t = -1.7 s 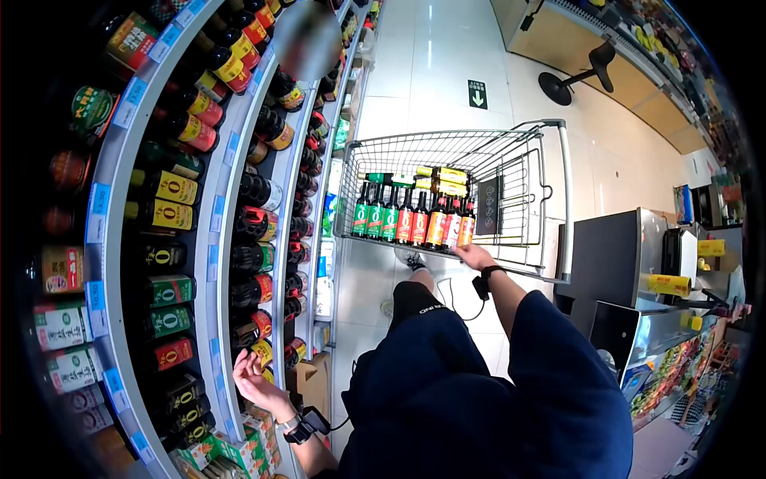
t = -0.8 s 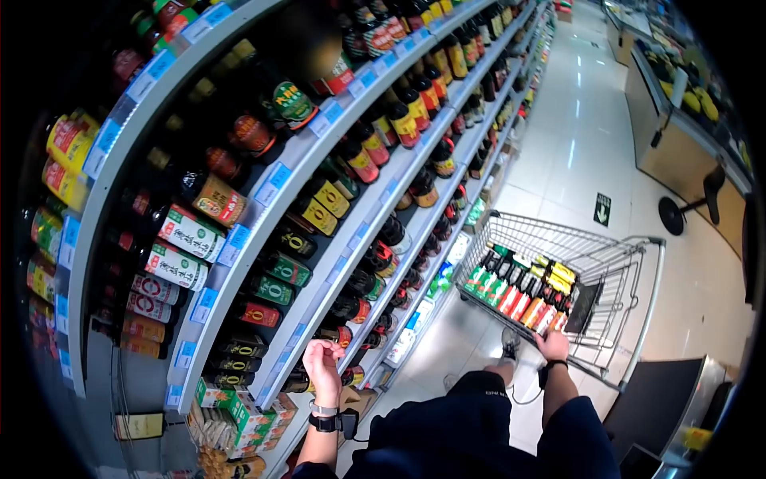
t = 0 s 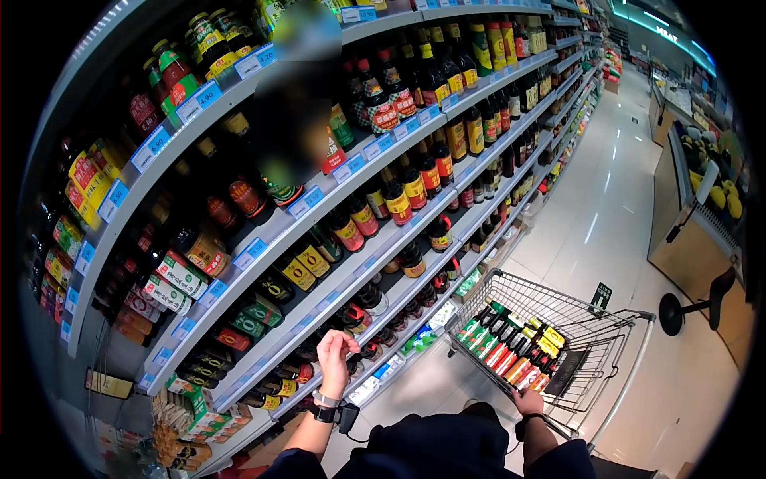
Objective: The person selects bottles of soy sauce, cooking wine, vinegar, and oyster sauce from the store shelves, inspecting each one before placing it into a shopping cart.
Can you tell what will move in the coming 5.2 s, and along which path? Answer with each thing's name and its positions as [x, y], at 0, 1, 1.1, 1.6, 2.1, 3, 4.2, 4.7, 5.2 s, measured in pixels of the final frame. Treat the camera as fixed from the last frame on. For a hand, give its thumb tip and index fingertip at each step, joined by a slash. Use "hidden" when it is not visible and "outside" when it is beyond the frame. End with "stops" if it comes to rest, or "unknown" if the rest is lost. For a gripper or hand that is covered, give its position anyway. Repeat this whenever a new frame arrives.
red-capped soy sauce bottle: [345, 230] [345, 230] [345, 230] [345, 230] [349, 229] [391, 234] [505, 260] [493, 252] [537, 267]
left hand: [338, 330]/[347, 336] [318, 335]/[329, 337] [320, 323]/[330, 326] [306, 266]/[313, 266] [341, 211]/[331, 204] [398, 225]/[391, 233] [525, 200]/[517, 210] [505, 217]/[498, 223] [502, 238]/[503, 239]
right hand: [512, 389]/[521, 394] [530, 363]/[538, 359] [532, 366]/[540, 361] [537, 359]/[544, 369] [544, 353]/[551, 359] [553, 335]/[566, 327] [526, 273]/[486, 269] [488, 258]/[500, 241] [536, 257]/[547, 252]

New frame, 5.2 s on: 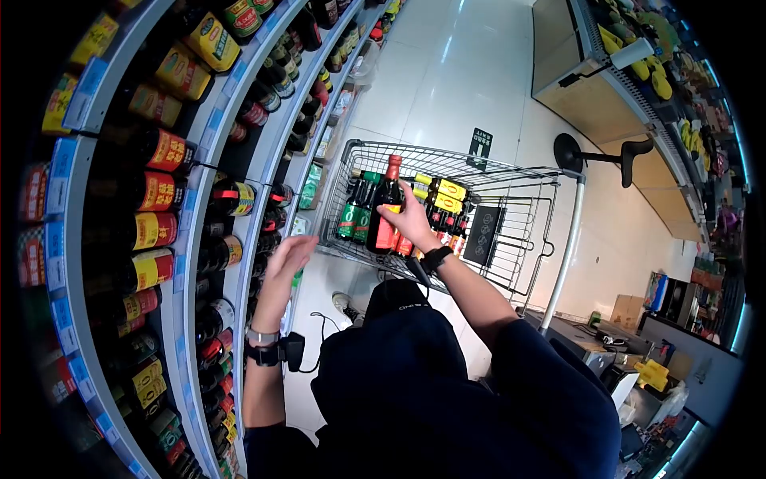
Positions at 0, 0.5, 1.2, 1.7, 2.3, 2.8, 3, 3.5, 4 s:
red-capped soy sauce bottle: [387, 212] [415, 229] [408, 235] stops
red-capped soy sauce bottle: [134, 304] [134, 304] [134, 304] [134, 304] [134, 304] [136, 321] [147, 368] [233, 370] [240, 347]
left hand: [301, 247]/[306, 232] [243, 321]/[261, 316] [258, 348]/[273, 342] [255, 358]/[270, 352] [144, 345]/[135, 339] [107, 326]/[111, 325] [146, 386]/[150, 397] [133, 355]/[163, 362] [141, 317]/[182, 316]
right hand: [380, 207]/[399, 181] [411, 218]/[429, 215] [400, 226]/[418, 222] [408, 236]/[425, 216] [416, 234]/[416, 232] [445, 260]/[443, 258] [441, 246]/[438, 241] [230, 399]/[212, 357] [240, 363]/[213, 368]

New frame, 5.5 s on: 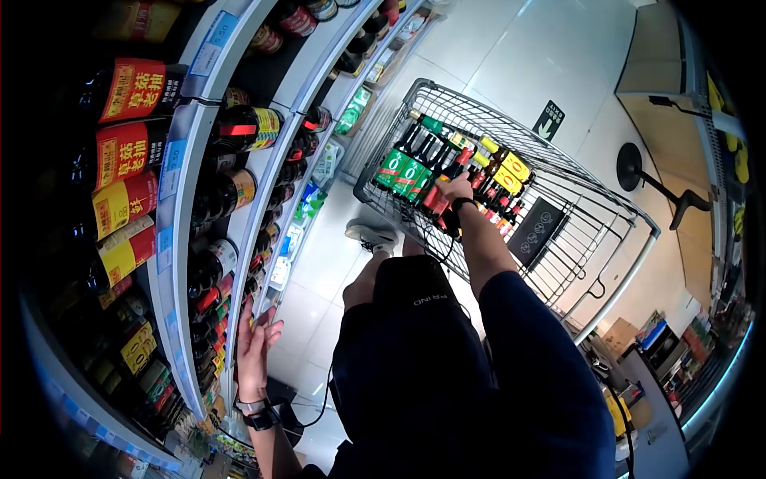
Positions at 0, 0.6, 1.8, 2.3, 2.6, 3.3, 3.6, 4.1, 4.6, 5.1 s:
red-capped soy sauce bottle: [444, 188] [440, 191] [480, 149] stops
yellow-capped soy sauce bottle: [123, 251] [123, 251] [123, 251] [123, 251] [123, 251] [123, 251] [123, 251] [123, 251] [134, 385] [364, 187]
metal shopping cart: [500, 198] [500, 198] [500, 198] [500, 198] [498, 199] [499, 195] [515, 184] [539, 159] [554, 148] [554, 148]
left hand: [259, 323]/[250, 300] [243, 323]/[238, 313] [222, 327]/[221, 313] outside outside outside [174, 405]/[150, 401] [57, 284]/[58, 271] [92, 448]/[113, 447] unknown
right hand: [435, 176]/[468, 170] [431, 184]/[455, 178] [453, 185]/[473, 182] [495, 216]/[503, 207] [476, 292]/[487, 279] [487, 281]/[497, 273] [501, 269]/[514, 259] [525, 248]/[542, 226] [547, 184]/[554, 161] [434, 356]/[375, 169]

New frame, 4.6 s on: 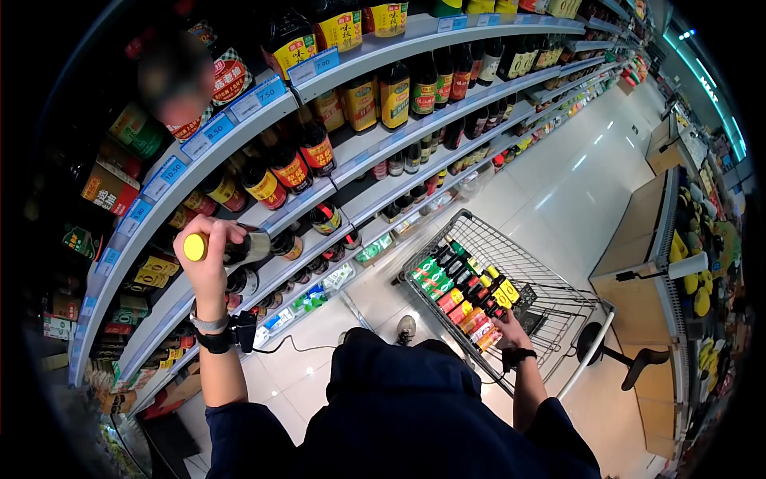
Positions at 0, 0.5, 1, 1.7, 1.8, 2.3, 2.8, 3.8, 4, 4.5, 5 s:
yellow-capped soy sauce bottle: [233, 248] [405, 244] [446, 250] [403, 258] [390, 263] [343, 284] [352, 276] [435, 240] [463, 235] [447, 270] [448, 279]
left hand: [219, 215]/[226, 234] [416, 162]/[414, 167] [454, 175]/[472, 193] [415, 207]/[402, 224] [401, 209]/[388, 224] [339, 214]/[332, 231] [361, 221]/[354, 229] [431, 173]/[442, 177] [402, 195]/[413, 199] [362, 233]/[371, 240] [351, 262]/[356, 267]
right hand: [491, 316]/[502, 305] [415, 268]/[415, 224] [475, 251]/[442, 242] [394, 283]/[411, 245] [381, 287]/[393, 251] [347, 294]/[338, 275] [338, 304]/[361, 263] [445, 239]/[418, 236] [471, 226]/[460, 225] [446, 262]/[454, 275] [444, 270]/[452, 279]

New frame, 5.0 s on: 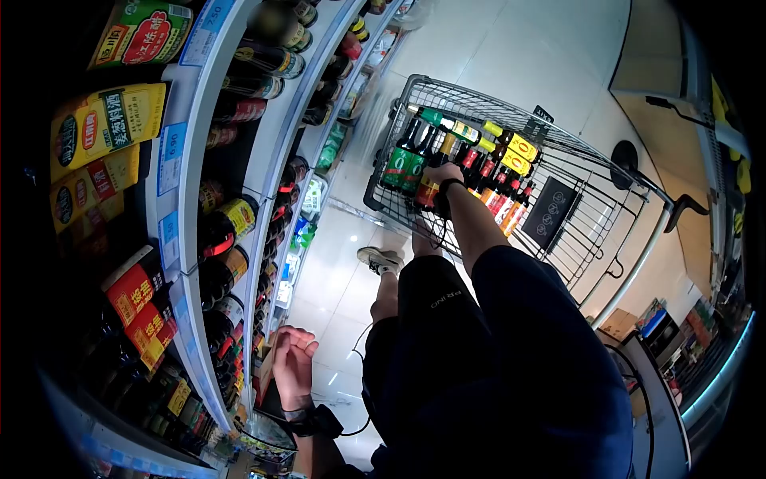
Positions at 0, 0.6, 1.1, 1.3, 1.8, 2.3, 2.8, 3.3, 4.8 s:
yellow-capped soy sauce bottle: [153, 347] [153, 347] [153, 347] [153, 347] [148, 348] outside [304, 448] [306, 458] [318, 324]
left hand: [283, 332]/[293, 328] [281, 337]/[292, 332] [249, 347]/[257, 339] [186, 386]/[186, 377] [117, 385]/[102, 371] outside outside outside [279, 303]/[290, 287]
right hand: [423, 167]/[440, 169] [422, 170]/[443, 172] [432, 179]/[437, 184] [455, 180]/[458, 188] [470, 235]/[471, 240] [447, 374]/[444, 362] [335, 478]/[295, 455] outside/[289, 462] [309, 352]/[320, 315]

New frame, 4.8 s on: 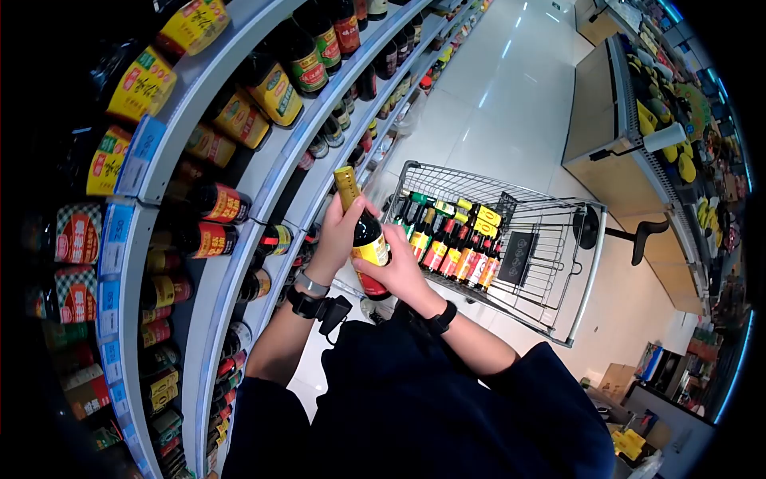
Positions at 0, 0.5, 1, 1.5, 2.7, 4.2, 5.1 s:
yellow-capped soy sauce bottle: [366, 241] [419, 220] [403, 230] [401, 234] [402, 238] hidden hidden
dark soy sauce bottle with red label: [208, 239] [208, 239] [208, 239] [208, 239] [208, 239] [276, 378] [397, 328]
left hand: [360, 195]/[365, 193] [373, 203]/[376, 190] [318, 291]/[322, 285] [329, 294]/[332, 288] [226, 304]/[228, 302] [167, 359]/[182, 372] [363, 216]/[353, 240]
right hand: [358, 256]/[374, 220] [415, 211]/[429, 204] [397, 217]/[417, 215] [394, 222]/[414, 221] [414, 232]/[419, 236] [322, 399]/[299, 353] [440, 318]/[390, 334]

